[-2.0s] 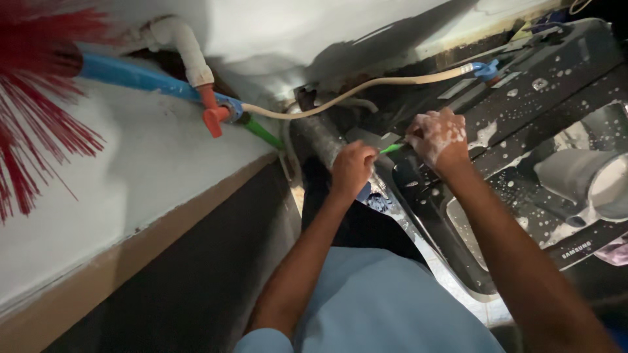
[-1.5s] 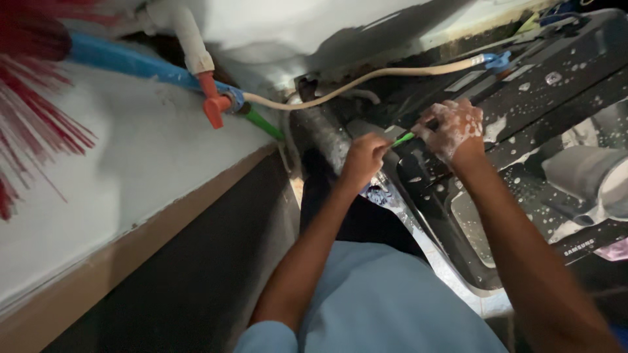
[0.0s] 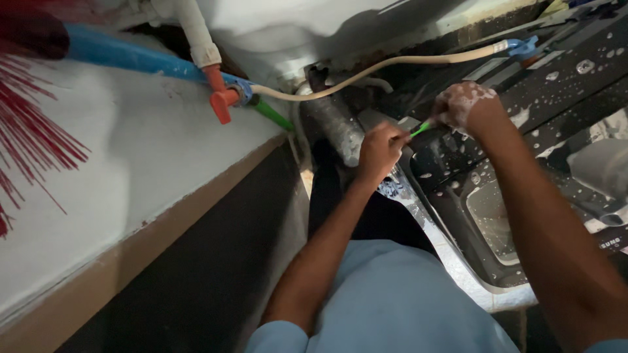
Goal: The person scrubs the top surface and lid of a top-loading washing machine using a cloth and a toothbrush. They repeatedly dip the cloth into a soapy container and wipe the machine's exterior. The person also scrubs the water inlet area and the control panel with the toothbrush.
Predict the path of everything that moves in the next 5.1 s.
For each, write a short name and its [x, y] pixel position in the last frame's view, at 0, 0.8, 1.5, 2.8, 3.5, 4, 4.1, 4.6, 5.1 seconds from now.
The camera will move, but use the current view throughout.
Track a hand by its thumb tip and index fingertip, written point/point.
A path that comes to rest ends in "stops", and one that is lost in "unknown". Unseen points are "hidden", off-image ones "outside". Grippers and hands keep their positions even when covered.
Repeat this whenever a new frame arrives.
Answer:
green toothbrush: [413, 134] [410, 135] [382, 119] hidden hidden hidden hidden [318, 86] hidden
left hand: [407, 140]/[404, 139] [403, 139]/[400, 137] [392, 142]/[389, 142] [342, 187]/[341, 189] [336, 173]/[338, 173] [327, 164]/[329, 162] [326, 155]/[327, 156] [322, 119]/[318, 109] [316, 101]/[313, 96]
right hand: [429, 125]/[434, 118] [430, 123]/[436, 117] [424, 129]/[431, 113] [467, 186]/[469, 178] [365, 194]/[363, 185] [343, 166]/[342, 157] [344, 161]/[342, 153] [334, 115]/[334, 107] [327, 72]/[329, 68]

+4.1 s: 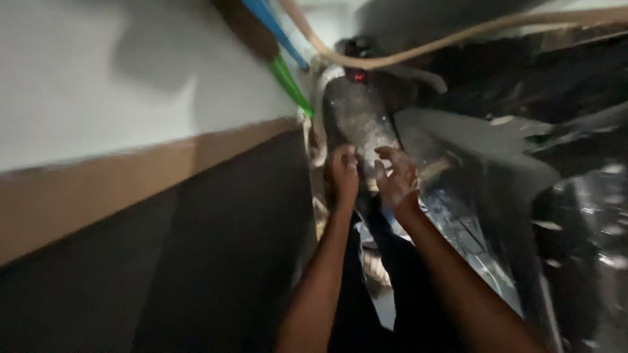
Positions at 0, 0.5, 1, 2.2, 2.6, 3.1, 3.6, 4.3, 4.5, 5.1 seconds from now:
green toothbrush: hidden [356, 58] hidden [441, 313] [549, 220] [527, 144] [499, 147] [536, 151] [552, 148] [546, 144]
left hand: [350, 151]/[351, 153] [352, 104]/[349, 90] [347, 82]/[344, 75] [418, 315]/[423, 296] [555, 276]/[551, 269] [505, 145]/[498, 153] [483, 153]/[472, 147] [524, 163]/[504, 165] [542, 165]/[515, 170] [543, 161]/[523, 162]
right hand: [378, 163]/[377, 151] [367, 103]/[369, 93] [367, 50]/[370, 45] [464, 347]/[485, 335] outside outside [573, 128]/[577, 120] [600, 123]/[594, 118] [594, 121]/[602, 115] [562, 118]/[576, 107]

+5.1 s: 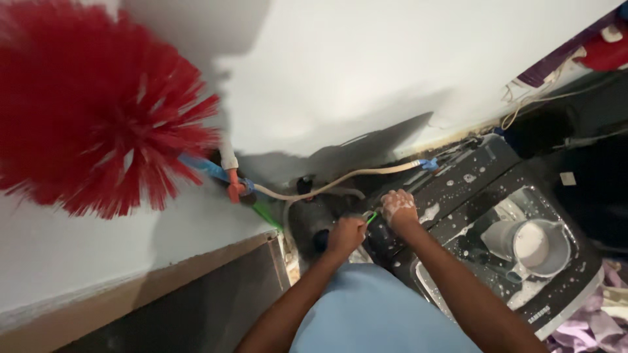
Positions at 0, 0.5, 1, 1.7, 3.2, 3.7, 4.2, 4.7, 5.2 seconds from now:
green toothbrush: [369, 220] [363, 225] [369, 219] [363, 225] [360, 224] [356, 225] [364, 223] [360, 226] [359, 219]
left hand: [365, 226]/[362, 228] [352, 231]/[355, 229] [360, 228]/[359, 230] [354, 231]/[351, 231] [353, 230]/[352, 230] [345, 229]/[349, 226] [352, 229]/[350, 229] [352, 229]/[346, 231] [347, 219]/[352, 216]

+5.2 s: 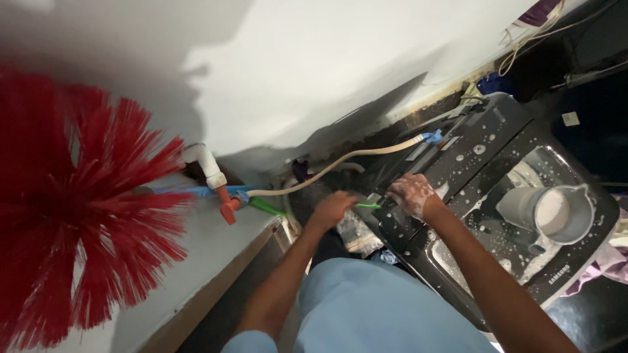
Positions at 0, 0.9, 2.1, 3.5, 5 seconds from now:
left hand: [351, 208]/[356, 203] [367, 201]/[363, 204] [368, 206]/[367, 211] [363, 207]/[364, 205] [363, 216]/[362, 218]
right hand: [390, 196]/[390, 194] [388, 197]/[389, 195] [385, 195]/[379, 197] [384, 190]/[380, 191] [377, 199]/[379, 202]

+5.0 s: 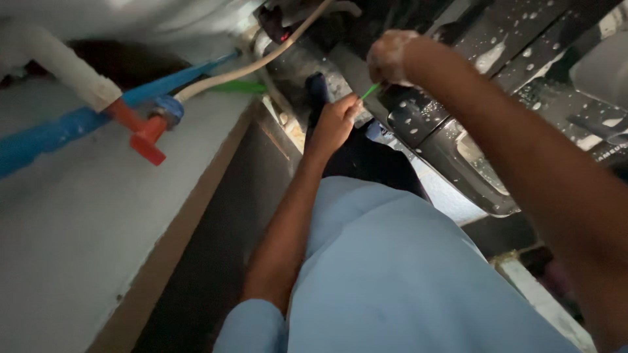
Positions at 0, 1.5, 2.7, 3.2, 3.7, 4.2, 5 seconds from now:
green toothbrush: [365, 95] [375, 84] [375, 97] [376, 107] [508, 172] [625, 197] outside
left hand: [359, 104]/[358, 106] [366, 95]/[367, 92] [364, 107]/[362, 107] [370, 114]/[366, 115] [514, 181]/[515, 173] outside [619, 129]/[610, 122]
right hand: [381, 76]/[382, 79] [389, 68]/[387, 67] [402, 73]/[398, 79] [426, 96]/[428, 71] [509, 197]/[527, 165] [594, 213]/outside outside

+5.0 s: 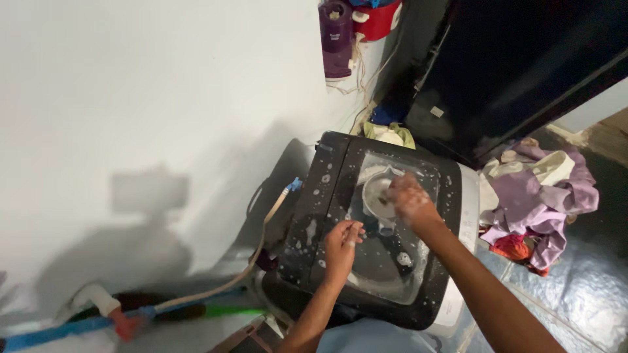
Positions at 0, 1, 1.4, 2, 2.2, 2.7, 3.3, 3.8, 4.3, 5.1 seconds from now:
green toothbrush: [391, 196] [388, 193] [394, 198] [445, 224] [442, 252] [426, 281] [438, 265] [442, 242] [448, 242] [456, 220]
translucent plastic jug: [384, 197] [384, 197] [384, 197] [384, 197] [384, 197] [384, 197] [384, 197] [384, 197] [384, 196] [388, 266]
left hand: [357, 224]/[361, 223] [361, 217]/[359, 206] [375, 227]/[372, 222] [379, 232]/[375, 224] [376, 245]/[368, 230] [401, 271]/[386, 244] [448, 310]/[430, 287] [399, 259]/[385, 250] [387, 213]/[389, 221] [403, 291]/[403, 288]
right hand: [403, 199]/[390, 189] [380, 209]/[381, 193] [397, 208]/[398, 195] [439, 238]/[451, 234] [440, 260]/[451, 248] [451, 293]/[430, 276] [456, 272]/[436, 255] [453, 252]/[453, 246] [460, 252]/[459, 243] [471, 223]/[463, 214]

